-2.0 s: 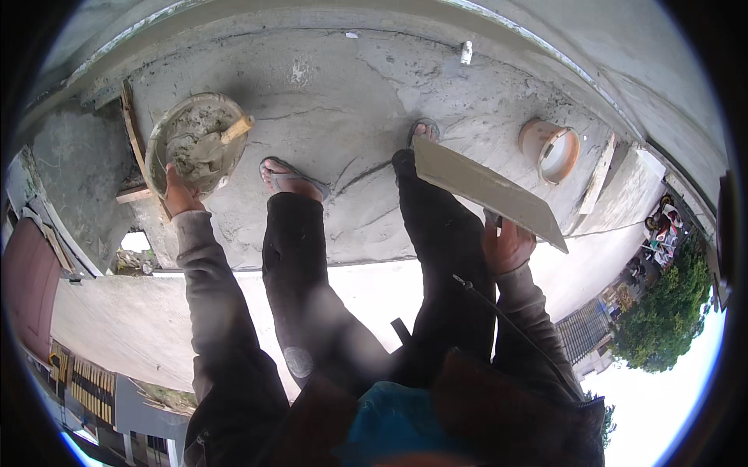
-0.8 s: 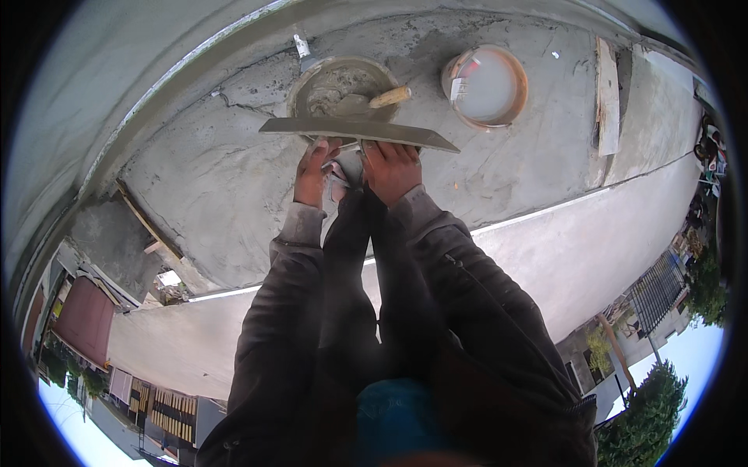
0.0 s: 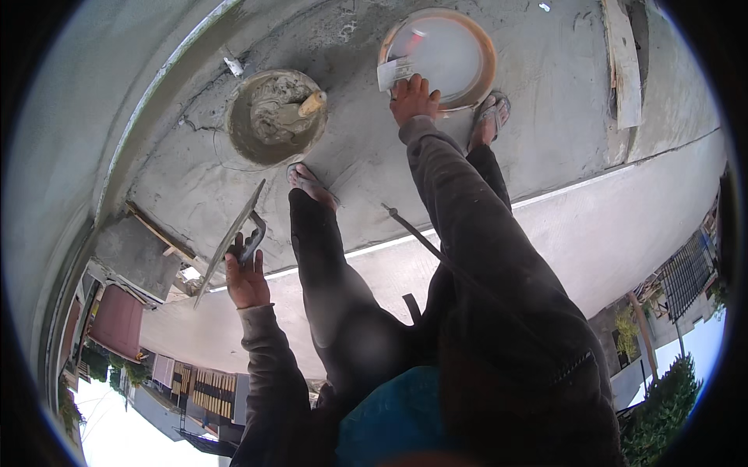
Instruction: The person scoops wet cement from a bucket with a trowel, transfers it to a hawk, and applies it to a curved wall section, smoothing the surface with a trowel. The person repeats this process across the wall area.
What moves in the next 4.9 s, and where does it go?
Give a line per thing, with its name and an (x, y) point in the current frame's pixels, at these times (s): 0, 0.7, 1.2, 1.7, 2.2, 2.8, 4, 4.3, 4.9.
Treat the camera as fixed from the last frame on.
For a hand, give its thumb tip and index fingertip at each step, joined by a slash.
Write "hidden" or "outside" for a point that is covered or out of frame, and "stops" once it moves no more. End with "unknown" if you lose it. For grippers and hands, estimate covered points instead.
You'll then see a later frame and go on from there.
orange water bucket: (437, 61) (559, 66) (614, 116) (614, 129) (632, 123) hidden hidden hidden hidden
rectangular plastering float: (234, 239) (324, 219) (359, 171) (377, 132) (334, 162) (270, 207) hidden hidden hidden
wooden-handled trowel: (304, 110) (304, 110) (304, 110) (304, 110) (304, 110) (304, 110) (277, 115) (268, 120) (316, 95)
left hand: (226, 256)/(231, 240) (316, 255)/(318, 228) (360, 187)/(351, 165) (372, 163)/(366, 139) (327, 190)/(328, 164) (277, 221)/(269, 206) (213, 173)/(211, 163) (215, 158)/(217, 149) (230, 162)/(227, 153)
right hand: (396, 101)/(406, 87) (530, 77)/(532, 97) (610, 122)/(605, 137) (593, 133)/(597, 135) (584, 78)/(587, 72) (359, 105)/(345, 85) (280, 97)/(268, 102) (270, 102)/(263, 100) (332, 94)/(325, 85)

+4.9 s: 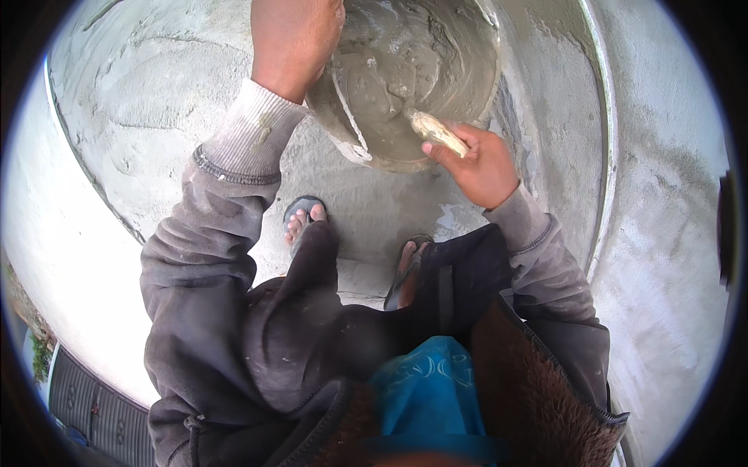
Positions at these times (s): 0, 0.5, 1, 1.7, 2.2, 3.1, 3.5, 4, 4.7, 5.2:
rectangular plastering float: hidden outside (172, 60) (320, 31) (242, 80) (627, 180) (539, 161) (532, 112) (537, 83) (580, 115)
wooden-handled trowel: (415, 114) (427, 80) (509, 71) outside (421, 75) (416, 90) stops
left hand: outside outside (155, 75)/(170, 63) (291, 61)/(302, 37) (223, 100)/(209, 63) (607, 186)/(612, 176) (540, 173)/(543, 173) (533, 116)/(532, 110) (540, 86)/(526, 74) (583, 127)/(566, 101)
right hand: (427, 148)/(428, 128) (465, 123)/(445, 114) (575, 159)/(538, 118) (492, 129)/(511, 11) (471, 123)/(465, 94) (567, 276)/(577, 270) (503, 341)/(516, 323) (519, 282)/(531, 262) (518, 101)/(526, 98) (541, 117)/(558, 114)

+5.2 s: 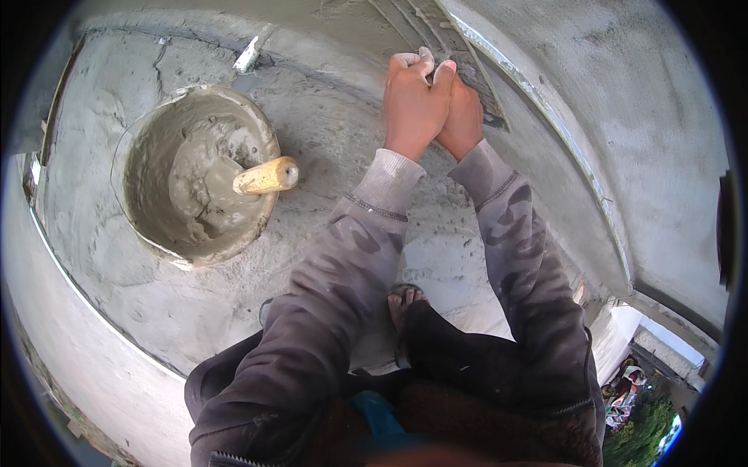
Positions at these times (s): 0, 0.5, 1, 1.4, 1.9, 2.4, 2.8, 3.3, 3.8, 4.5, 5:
rectangular plastering float: (450, 58) (415, 113) (412, 41) (475, 96) (487, 123) (573, 144) (444, 109) (503, 98) (500, 156) (498, 163) (568, 144)
left hand: (453, 67)/(426, 59) (420, 119)/(416, 111) (388, 43)/(378, 29) (467, 127)/(471, 112) (435, 141)/(438, 128) (462, 224)/(463, 173) (275, 355)/(286, 329) (292, 365)/(297, 326) (291, 358)/(295, 318) (342, 370)/(338, 315) (312, 388)/(316, 336)
right hand: (415, 97)/(434, 79) (422, 139)/(430, 123) (374, 71)/(391, 59) (466, 141)/(484, 119) (482, 149)/(492, 147) (539, 164)/(547, 150) (434, 135)/(447, 127) (479, 108)/(487, 91) (490, 177)/(500, 166) (491, 182)/(502, 171) (534, 153)/(548, 151)

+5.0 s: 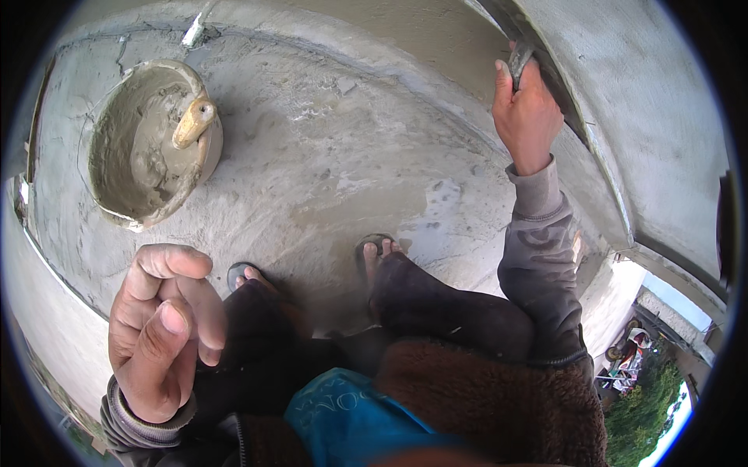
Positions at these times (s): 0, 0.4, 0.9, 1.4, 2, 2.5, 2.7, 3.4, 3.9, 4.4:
rectangular plastering float: (532, 56) (394, 49) (397, 22) outside (410, 55) (529, 83) (519, 121) (571, 129) (469, 68) (552, 148)
left hand: (164, 296)/(200, 253) (127, 309)/(169, 270) (106, 292)/(148, 262) (114, 287)/(150, 257) (125, 303)/(162, 263) (123, 292)/(159, 234) (130, 290)/(157, 228) (144, 278)/(175, 215) (141, 288)/(166, 227) (126, 245)/(158, 197)
right hand: (492, 68)/(510, 68) (382, 72)/(396, 62) (364, 45)/(385, 40) (336, 16)/(356, 12) (400, 80)/(414, 68) (495, 96)/(509, 83) (506, 138)/(517, 134) (547, 145)/(556, 133) (460, 96)/(470, 89) (537, 157)/(547, 146)

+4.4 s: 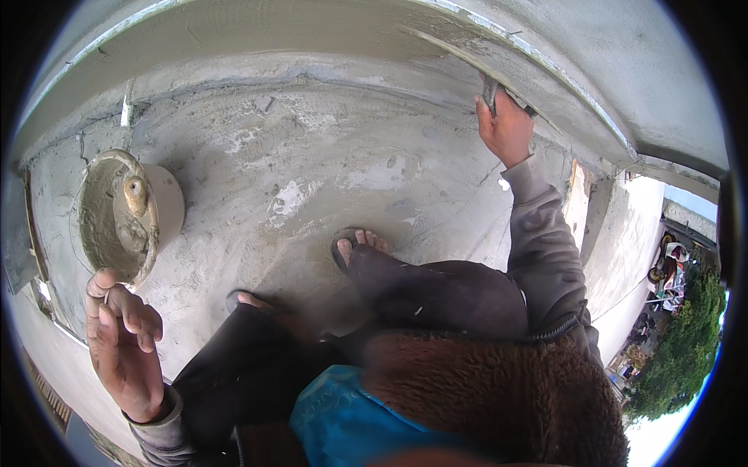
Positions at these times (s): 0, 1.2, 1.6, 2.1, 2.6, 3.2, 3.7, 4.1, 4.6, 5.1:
rectangular plastering float: (491, 79) (577, 86) (144, 181) (54, 286) hidden hidden hidden hidden (66, 292) (77, 269)
wooden-handled trowel: (134, 201) (134, 201) (134, 201) (134, 214) (83, 220) (104, 253) (148, 222) (199, 233) (192, 241) (131, 222)
left hand: (95, 302)/(111, 265) (94, 285)/(109, 244) (154, 235)/(182, 207) (55, 303)/(53, 278) (67, 263)/(71, 242) (65, 236)/(69, 219) (56, 260)/(63, 241) (63, 272)/(65, 256) (66, 267)/(56, 252) (81, 277)/(76, 267)
right hand: (478, 95)/(485, 80) (574, 111)/(576, 92) (197, 203)/(173, 182) (136, 201)/(127, 164) (80, 201)/(72, 190) (109, 233)/(101, 237) (183, 202)/(148, 201) (226, 243)/(214, 220) (205, 245)/(216, 232) (160, 214)/(173, 197)

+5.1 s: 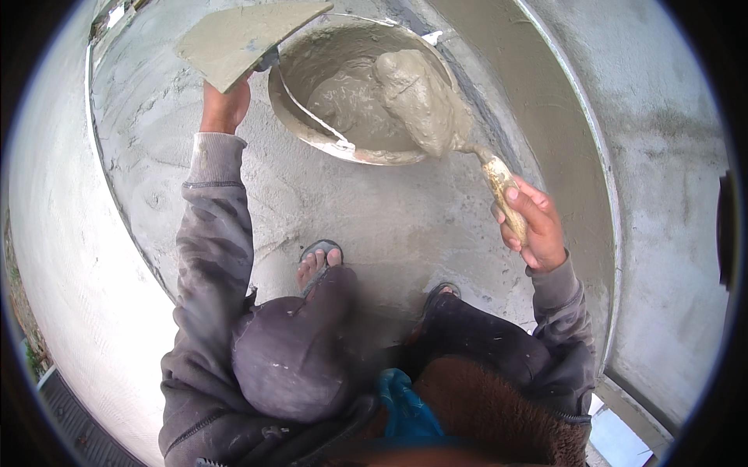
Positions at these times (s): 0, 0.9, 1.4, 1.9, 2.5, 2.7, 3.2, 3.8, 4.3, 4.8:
rectangular plastering float: (248, 41) (387, 76) (364, 101) (333, 125) (348, 100) (368, 106) (280, 70) (587, 76) (638, 326) (555, 319)
wooden-handled trowel: (473, 149) (426, 16) (530, 31) (486, 72) (572, 120) (553, 78) (479, 201) (406, 139) stops
left hand: (244, 51)/(245, 37) (390, 99)/(388, 64) (335, 111)/(330, 71) (306, 94)/(298, 68) (320, 109)/(314, 86) (338, 100)/(332, 78) (284, 79)/(280, 62) (562, 44)/(576, 29) (629, 316)/(640, 311) (552, 335)/(555, 330)
right hand: (512, 190)/(491, 177) (481, 102)/(490, 35) (527, 112)/(561, 69) (498, 132)/(515, 115) (582, 214)/(576, 174) (579, 144)/(552, 120) (542, 216)/(524, 213) (523, 204)/(540, 164) (611, 328)/(633, 318) (548, 336)/(555, 329)

